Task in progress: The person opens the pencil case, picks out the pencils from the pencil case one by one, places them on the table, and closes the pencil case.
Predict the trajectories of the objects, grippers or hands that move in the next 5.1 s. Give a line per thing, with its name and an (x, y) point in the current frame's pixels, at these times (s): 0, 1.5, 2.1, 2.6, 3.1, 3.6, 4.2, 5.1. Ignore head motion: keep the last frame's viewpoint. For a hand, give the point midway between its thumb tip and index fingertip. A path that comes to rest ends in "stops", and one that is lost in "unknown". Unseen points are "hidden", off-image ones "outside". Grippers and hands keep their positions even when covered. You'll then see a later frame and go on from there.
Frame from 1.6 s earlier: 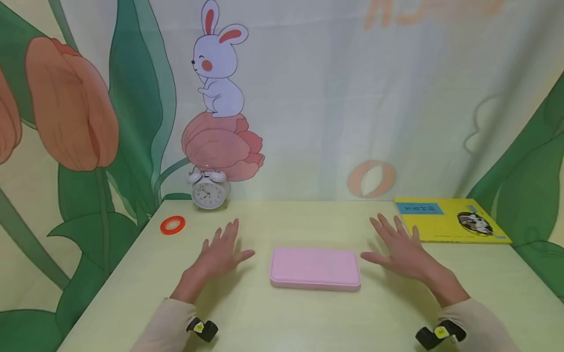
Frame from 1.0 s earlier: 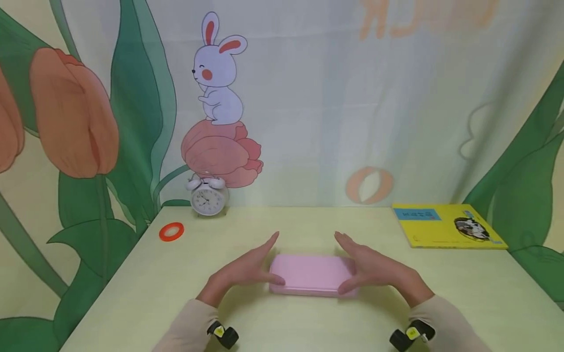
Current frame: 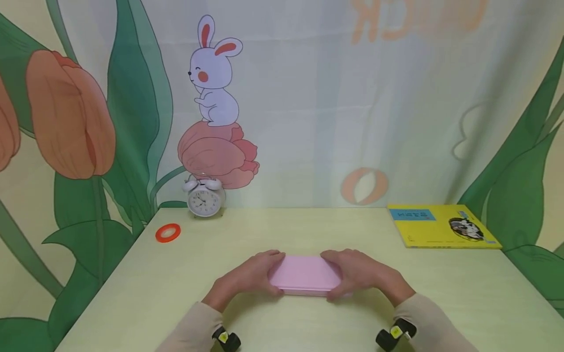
pink pencil case: (306, 275) (308, 272) (308, 263) (306, 259) stops
left hand: (285, 265) (275, 254) (272, 250) (276, 254) (276, 257) stops
right hand: (321, 268) (324, 246) (336, 226) (330, 246) (331, 253) (331, 260) (333, 256) (309, 258)

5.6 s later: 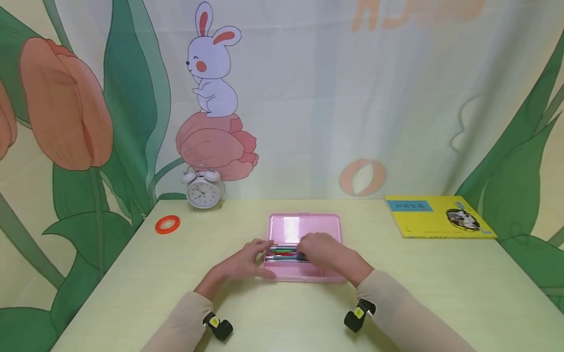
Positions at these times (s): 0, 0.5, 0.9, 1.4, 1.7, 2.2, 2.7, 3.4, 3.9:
blue striped pencil: hidden hidden (305, 247) (329, 245) (355, 247) (382, 255) (383, 258) stops
right hand: (302, 249) (302, 242) (306, 241) (322, 241) (344, 243) (372, 251) (373, 253) (373, 254) (359, 245)

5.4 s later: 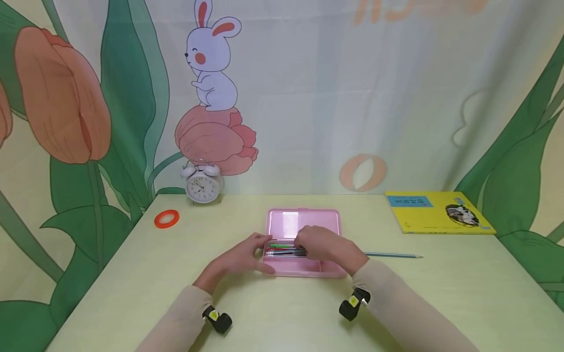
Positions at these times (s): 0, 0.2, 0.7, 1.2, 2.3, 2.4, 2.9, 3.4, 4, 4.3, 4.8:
blue striped pencil: hidden (301, 247) (310, 245) (345, 248) (381, 254) (381, 254) (381, 251) stops
right hand: (302, 245) (301, 245) (312, 243) (345, 245) (378, 253) (376, 253) (374, 253) (373, 251) (372, 249) stops

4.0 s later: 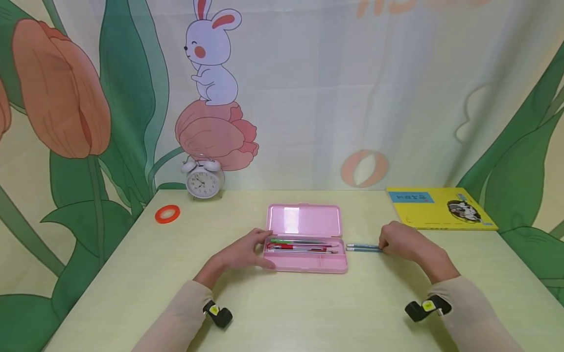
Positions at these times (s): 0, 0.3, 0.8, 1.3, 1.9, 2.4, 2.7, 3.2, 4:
red striped pencil: hidden hidden hidden (304, 246) (304, 244) (303, 241) (301, 239) (303, 237) (324, 239)
right hand: (373, 245) (374, 246) (371, 243) (340, 242) (326, 239) (319, 239) (310, 235) (300, 236) (323, 238)

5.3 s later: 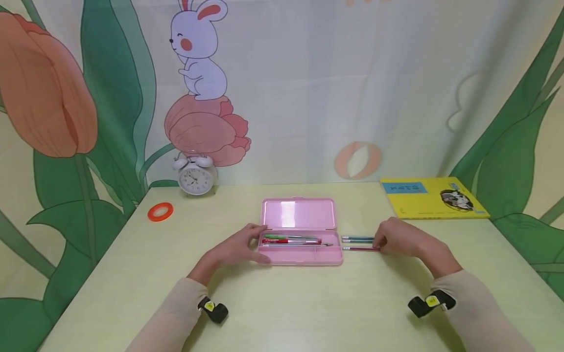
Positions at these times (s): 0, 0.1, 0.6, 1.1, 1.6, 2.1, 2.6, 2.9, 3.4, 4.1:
right hand: (368, 245) (369, 245) (369, 243) (369, 241) (369, 240) (370, 239) (358, 235) (343, 236) (322, 237) (311, 242)

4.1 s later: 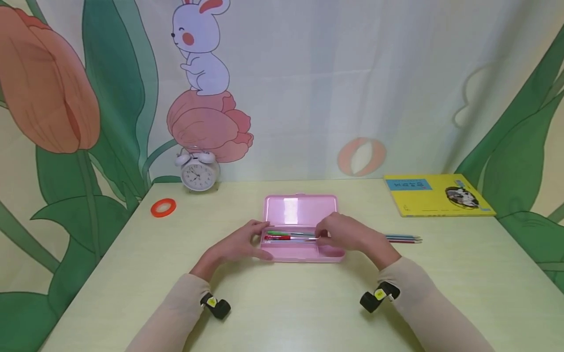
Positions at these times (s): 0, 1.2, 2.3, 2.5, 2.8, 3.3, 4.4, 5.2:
black striped pencil: hidden (299, 236) (319, 235) (336, 238) (374, 243) (378, 248) stops
right hand: (313, 239) (301, 240) (324, 236) (346, 239) (375, 242) (380, 241) (378, 238) (343, 230)

